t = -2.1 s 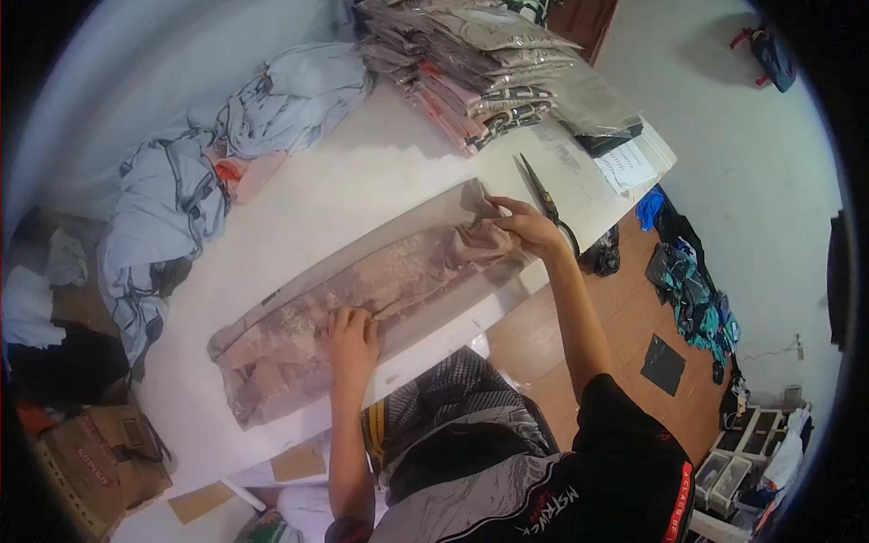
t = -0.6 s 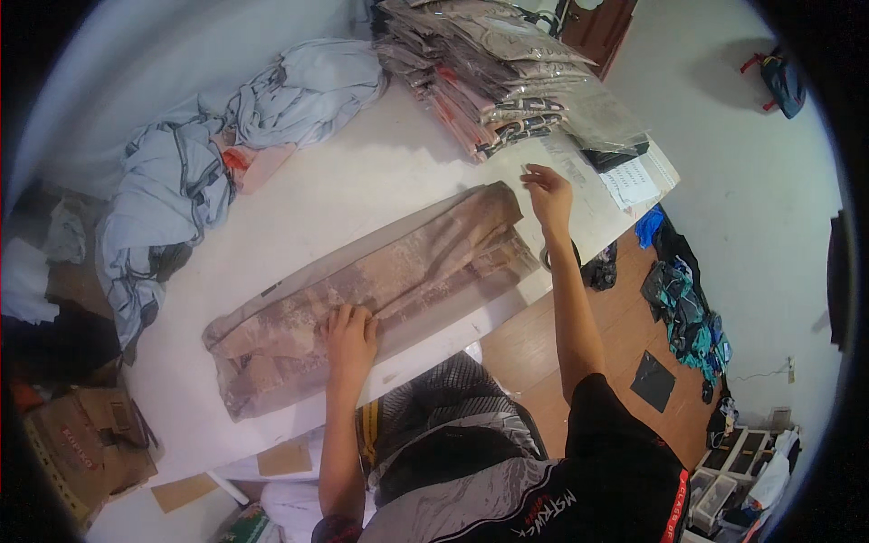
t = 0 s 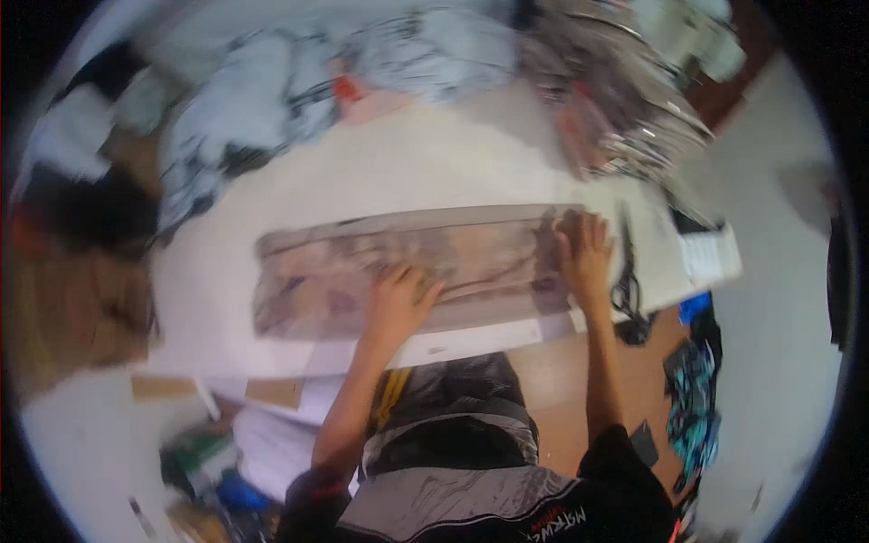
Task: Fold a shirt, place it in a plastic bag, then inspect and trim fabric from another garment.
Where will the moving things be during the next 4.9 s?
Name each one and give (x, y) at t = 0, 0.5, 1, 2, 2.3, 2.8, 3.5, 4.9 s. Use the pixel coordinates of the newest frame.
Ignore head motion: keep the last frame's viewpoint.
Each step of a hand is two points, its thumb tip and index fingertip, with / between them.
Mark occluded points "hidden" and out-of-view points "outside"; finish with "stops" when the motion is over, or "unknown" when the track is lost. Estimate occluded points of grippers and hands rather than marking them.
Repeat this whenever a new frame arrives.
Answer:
beige patterned shirt: (428, 271) (419, 270) (417, 265) (462, 250) (430, 258) (428, 261) (410, 267) (419, 253)
left hand: (433, 290)/(422, 280) (289, 259)/(273, 242) (289, 245)/(280, 228) (427, 266)/(416, 240) (374, 249)/(370, 244) (353, 266)/(347, 262) (382, 274)/(382, 267) (364, 319)/(356, 292)

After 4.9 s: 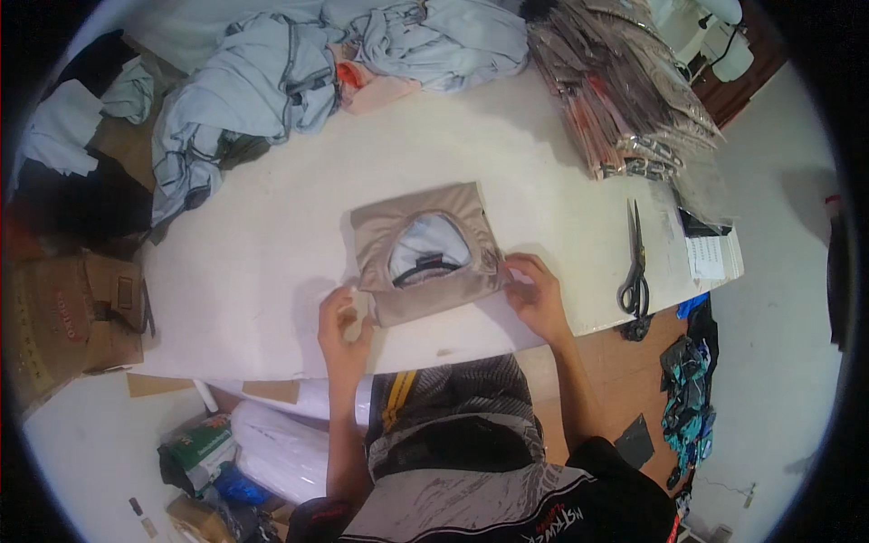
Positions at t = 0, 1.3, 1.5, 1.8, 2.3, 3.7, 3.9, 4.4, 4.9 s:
beige patterned shirt: (425, 252) (431, 264) (429, 263) (434, 268) (435, 269) (460, 277) stops
left hand: (368, 321)/(360, 294) (420, 272)/(403, 244) (413, 269)/(395, 241) (423, 311)/(416, 279) (424, 325)/(421, 311) (456, 238)/(447, 206) (493, 231)/(485, 197) unknown
right hand: (509, 293)/(503, 266) (449, 253)/(456, 219) (452, 259)/(462, 221) (468, 313)/(462, 299) (461, 322)/(462, 313) (613, 199)/(615, 192) (676, 210)/(685, 201) (692, 218)/(704, 214) (704, 213)/(704, 209)

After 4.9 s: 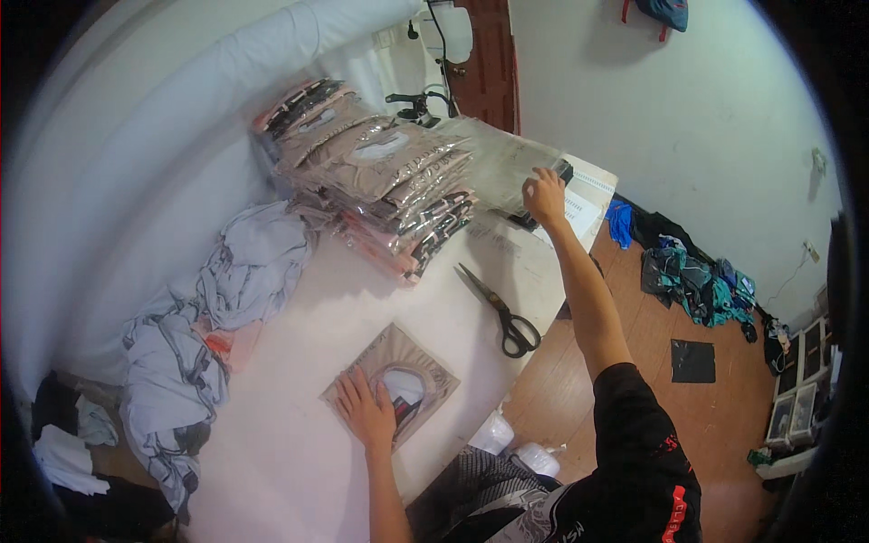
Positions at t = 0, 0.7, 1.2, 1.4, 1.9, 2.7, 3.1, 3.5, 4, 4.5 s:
clear plastic bag: (505, 166) (537, 186) (420, 387) (394, 421) (379, 442) (343, 430) (326, 440) (322, 431) (313, 471) (312, 469)
left hand: (380, 387)/(356, 370) (383, 386)/(357, 370) (367, 459)/(342, 437) (337, 469)/(326, 456) (313, 484)/(303, 470) (305, 478)/(302, 475) (297, 478)/(296, 474) (265, 497)/(259, 497) (369, 465)/(378, 456) (379, 470)/(376, 462)
right hand: (531, 188)/(529, 185) (525, 235)/(519, 222) (331, 448)/(317, 429) (302, 469)/(293, 443) (467, 425)/(460, 407) (414, 384)/(408, 369) (409, 425)/(394, 416) (407, 414)/(403, 411) (393, 457)/(383, 454) (405, 464)/(385, 462)

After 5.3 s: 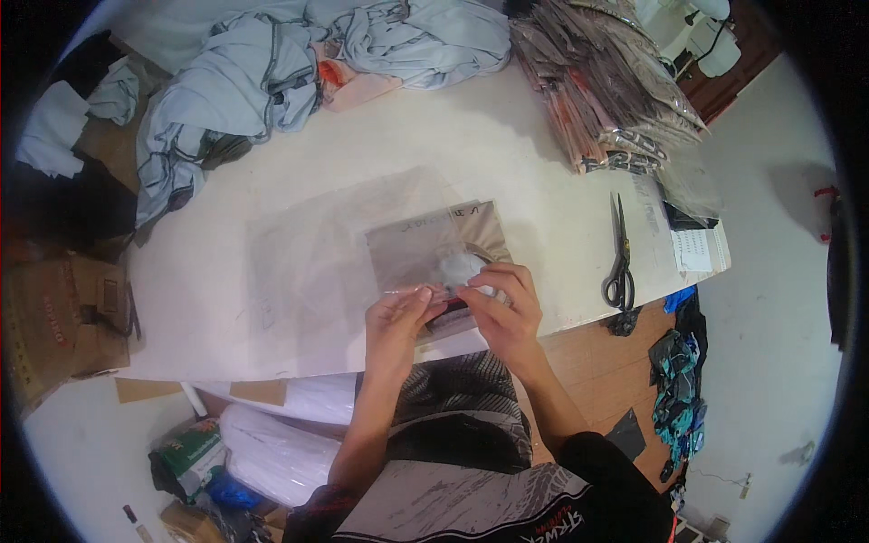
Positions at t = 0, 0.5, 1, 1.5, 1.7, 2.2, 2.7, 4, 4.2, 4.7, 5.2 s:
clear plastic bag: (353, 255) (374, 262) (391, 251) (392, 248) (392, 246) (403, 242) (409, 238) (362, 256) (349, 262) (287, 314) (287, 318)
left hand: (421, 293)/(427, 290) (423, 325)/(427, 318) (421, 326)/(423, 322) (426, 328)/(426, 323) (426, 328)/(425, 322) (426, 323)/(427, 318) (390, 299)/(393, 296) (390, 326)/(399, 294) (392, 342)/(394, 305) (316, 280)/(288, 259) (316, 279)/(286, 257)
right hand: (472, 297)/(466, 286) (460, 311)/(446, 308) (451, 318)/(459, 323) (447, 321)/(444, 321) (450, 323)/(445, 322) (468, 336)/(458, 316) (466, 350)/(450, 336) (460, 302)/(469, 300) (419, 299)/(434, 298) (346, 257)/(350, 255) (335, 241)/(339, 234)

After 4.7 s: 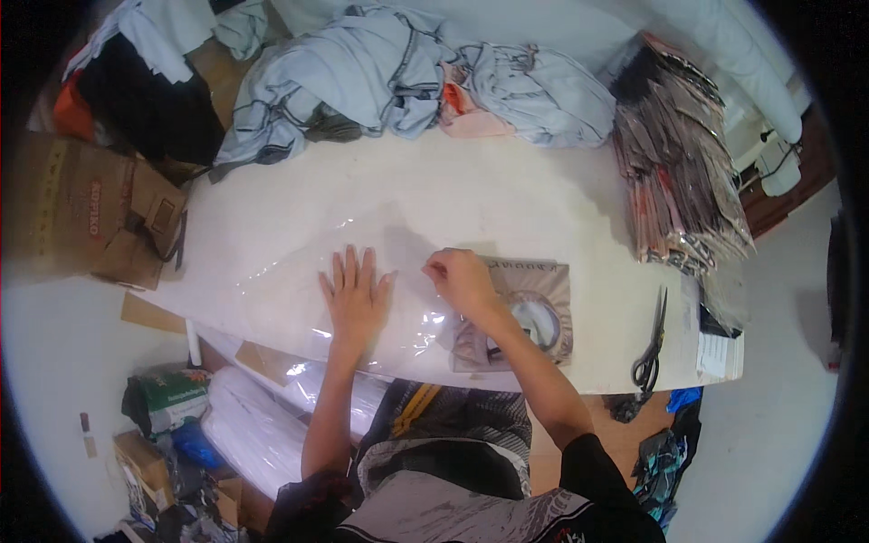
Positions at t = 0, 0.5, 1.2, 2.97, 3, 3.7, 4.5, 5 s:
clear plastic bag: (350, 301) (346, 305) (350, 300) (419, 177) (430, 166) (452, 174) (444, 235) (458, 243)
left hand: (388, 280)/(368, 251) (388, 279)/(365, 248) (390, 279)/(369, 249) (364, 186)/(366, 169) (360, 177)/(360, 159) (371, 232)/(406, 203) (420, 259)/(408, 243) (414, 234)/(423, 231)
right hand: (428, 269)/(430, 268) (418, 250)/(423, 246) (410, 227)/(416, 218) (496, 131)/(495, 134) (508, 117)/(506, 120) (559, 122)/(550, 107) (523, 271)/(515, 254) (539, 275)/(533, 257)

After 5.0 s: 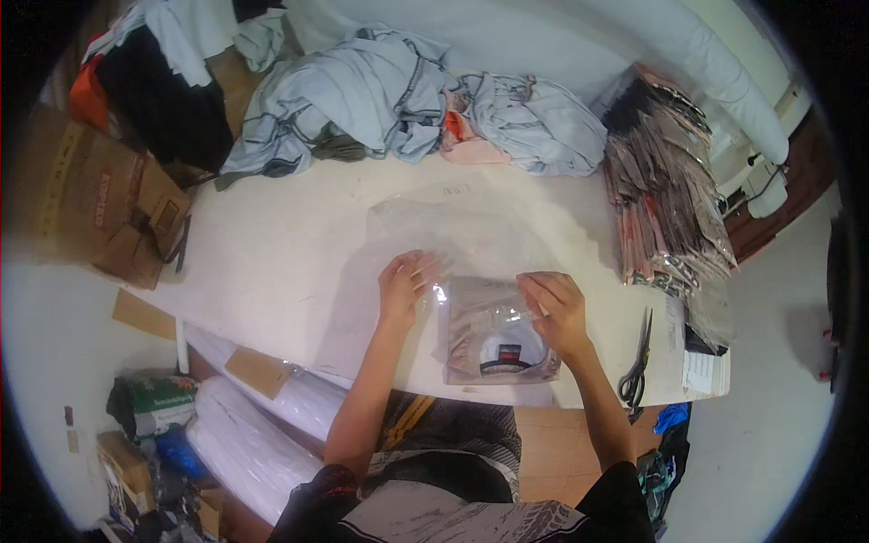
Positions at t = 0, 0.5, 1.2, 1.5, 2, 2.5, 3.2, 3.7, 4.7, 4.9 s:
beige patterned shirt: (501, 331) (501, 331) (496, 335) (501, 346) (493, 358) (490, 339) (472, 310) (475, 311) (475, 308) (481, 296)
clear plastic bag: (455, 265) (485, 244) (474, 233) (476, 239) (481, 250) (484, 254) (491, 252) (485, 258) (473, 256) (468, 252)
left hand: (413, 255)/(421, 253) (436, 192)/(441, 191) (467, 340)/(444, 335) (482, 356)/(475, 346) (457, 357)/(459, 338) (453, 336)/(454, 309) (431, 306)/(429, 284) (405, 227)/(398, 225) (427, 256)/(420, 246) (429, 256)/(422, 245)
right hand: (530, 296)/(525, 278) (528, 269)/(528, 246) (518, 257)/(515, 230) (513, 258)/(510, 235) (503, 297)/(494, 268) (502, 318)/(496, 289) (538, 332)/(534, 315) (549, 321)/(549, 306) (462, 358)/(448, 340) (474, 341)/(466, 330)

